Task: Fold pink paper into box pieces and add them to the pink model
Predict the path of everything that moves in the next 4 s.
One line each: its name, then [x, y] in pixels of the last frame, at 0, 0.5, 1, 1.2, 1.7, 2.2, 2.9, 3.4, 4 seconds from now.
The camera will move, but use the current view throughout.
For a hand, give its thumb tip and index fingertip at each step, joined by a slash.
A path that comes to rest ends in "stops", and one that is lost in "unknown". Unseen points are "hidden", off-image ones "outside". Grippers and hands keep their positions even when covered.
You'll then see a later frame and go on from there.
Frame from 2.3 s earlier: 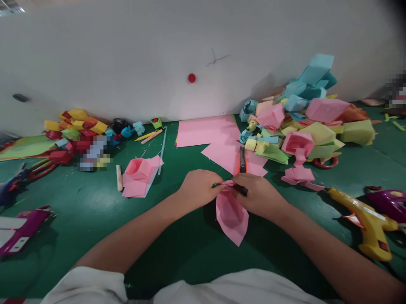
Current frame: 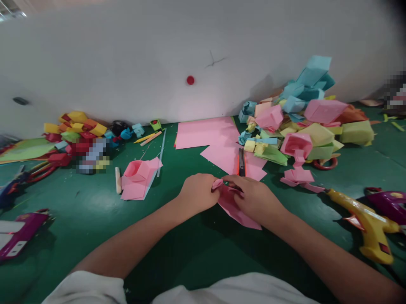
pink folded paper box: [233, 205] [236, 212] [237, 212] [237, 212] [228, 217] [226, 218] [231, 221] stops
left hand: [215, 188]/[214, 194] [215, 191]/[222, 185] [216, 193]/[221, 190] [217, 195]/[222, 191] [214, 193]/[221, 194] [217, 194]/[219, 193] [217, 194]/[219, 196] [214, 196]/[217, 197] [212, 194]/[214, 198]
right hand: [238, 193]/[223, 183] [234, 191]/[223, 188] [240, 190]/[230, 192] [240, 191]/[230, 194] [240, 195]/[231, 199] [235, 197]/[227, 191] [231, 196]/[228, 199] [228, 196]/[226, 198] [224, 196]/[222, 197]

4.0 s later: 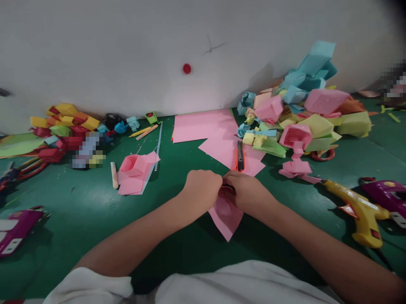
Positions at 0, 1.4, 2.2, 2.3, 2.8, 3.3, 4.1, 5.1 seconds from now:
pink folded paper box: [226, 214] [229, 211] [234, 206] [231, 199] [223, 179] [222, 181] stops
left hand: [210, 188]/[212, 191] [215, 184]/[219, 178] [217, 197]/[217, 191] [218, 196]/[216, 187] [227, 202]/[202, 198] [213, 170]/[205, 180] [208, 177]/[208, 177] [215, 176]/[209, 179]
right hand: [223, 189]/[220, 190] [231, 184]/[224, 182] [227, 185]/[217, 174] [225, 184]/[217, 174] [231, 177]/[249, 192] [236, 182]/[233, 185] [233, 179]/[226, 180] [233, 177]/[229, 177]

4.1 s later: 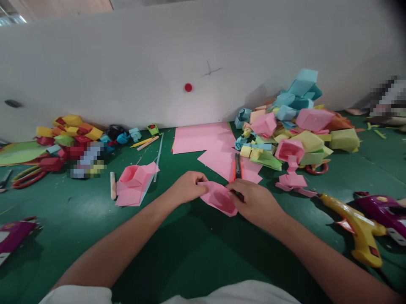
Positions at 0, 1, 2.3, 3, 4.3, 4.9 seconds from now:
pink folded paper box: [219, 198] [221, 196] [214, 198] [212, 203] [211, 208] [210, 206]
left hand: [208, 189]/[207, 189] [214, 188]/[208, 191] [206, 188]/[207, 190] [207, 188]/[209, 193] [206, 195]/[203, 198] [205, 196]/[208, 195]
right hand: [232, 192]/[225, 192] [232, 189]/[227, 189] [225, 193]/[225, 193] [228, 198]/[221, 196] [217, 201]/[216, 201] [216, 197]/[215, 199]

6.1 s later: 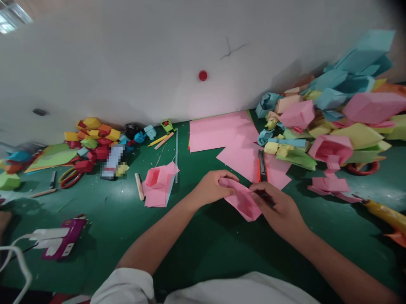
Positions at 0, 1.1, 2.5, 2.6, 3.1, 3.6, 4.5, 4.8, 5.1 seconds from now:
pink folded paper box: [242, 200] [241, 198] [252, 205] [252, 205] [251, 209] [252, 207] [249, 204] [248, 205] [244, 205]
left hand: [234, 191]/[238, 183] [230, 187]/[233, 189] [244, 202]/[259, 193] [241, 200]/[256, 195] [245, 199]/[253, 201] [241, 201]/[258, 200] [241, 196]/[244, 197] [243, 200]/[239, 202] [236, 198]/[237, 202]
right hand: [253, 194]/[249, 193] [254, 196]/[245, 194] [249, 201]/[245, 190] [249, 201]/[244, 189] [252, 204]/[250, 204] [254, 202]/[250, 202] [257, 201]/[256, 205] [252, 199]/[250, 200] [251, 202]/[249, 204]

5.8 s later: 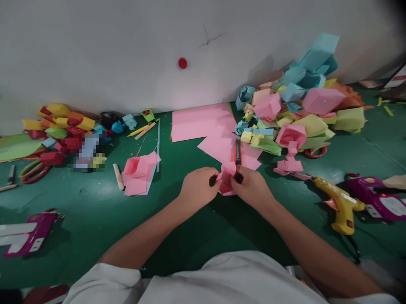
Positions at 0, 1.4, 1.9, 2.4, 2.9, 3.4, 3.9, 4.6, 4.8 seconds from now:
pink folded paper box: [227, 179] [223, 186] [222, 190] [223, 190] [220, 190] [220, 190] [221, 189] [220, 192] [221, 193]
left hand: [219, 180]/[217, 182] [221, 182]/[217, 179] [215, 187]/[218, 184] [215, 185]/[216, 187] [214, 185]/[211, 191] [215, 184]/[215, 191] [210, 186]/[217, 185] [215, 189]/[219, 185] [215, 189]/[217, 189]
right hand: [233, 179]/[238, 182] [230, 186]/[227, 185] [231, 189]/[226, 188] [231, 189]/[227, 188] [228, 188]/[223, 190] [230, 185]/[226, 192] [233, 186]/[224, 188] [228, 192]/[221, 188] [229, 191]/[222, 188]

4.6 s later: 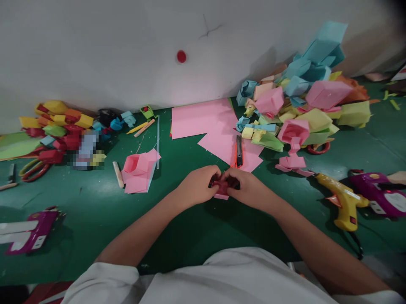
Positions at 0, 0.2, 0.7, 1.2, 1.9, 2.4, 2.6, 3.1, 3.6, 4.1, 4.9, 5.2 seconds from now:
pink folded paper box: [221, 189] [221, 190] [222, 189] [220, 189] [219, 187] [218, 179] [217, 177] [212, 173] stops
left hand: [215, 186]/[219, 182] [215, 186]/[218, 186] [213, 184]/[216, 188] [212, 185]/[212, 186] [209, 180]/[209, 186] [210, 178]/[214, 170] [210, 183]/[213, 167] [209, 181]/[212, 165] [209, 180]/[212, 164] [209, 181]/[212, 177] stops
right hand: [229, 189]/[221, 185] [229, 188]/[222, 185] [232, 184]/[227, 185] [230, 184]/[226, 185] [226, 180]/[223, 184] [224, 177]/[218, 169] [225, 178]/[216, 166] [223, 179]/[214, 165] [222, 178]/[216, 177] stops

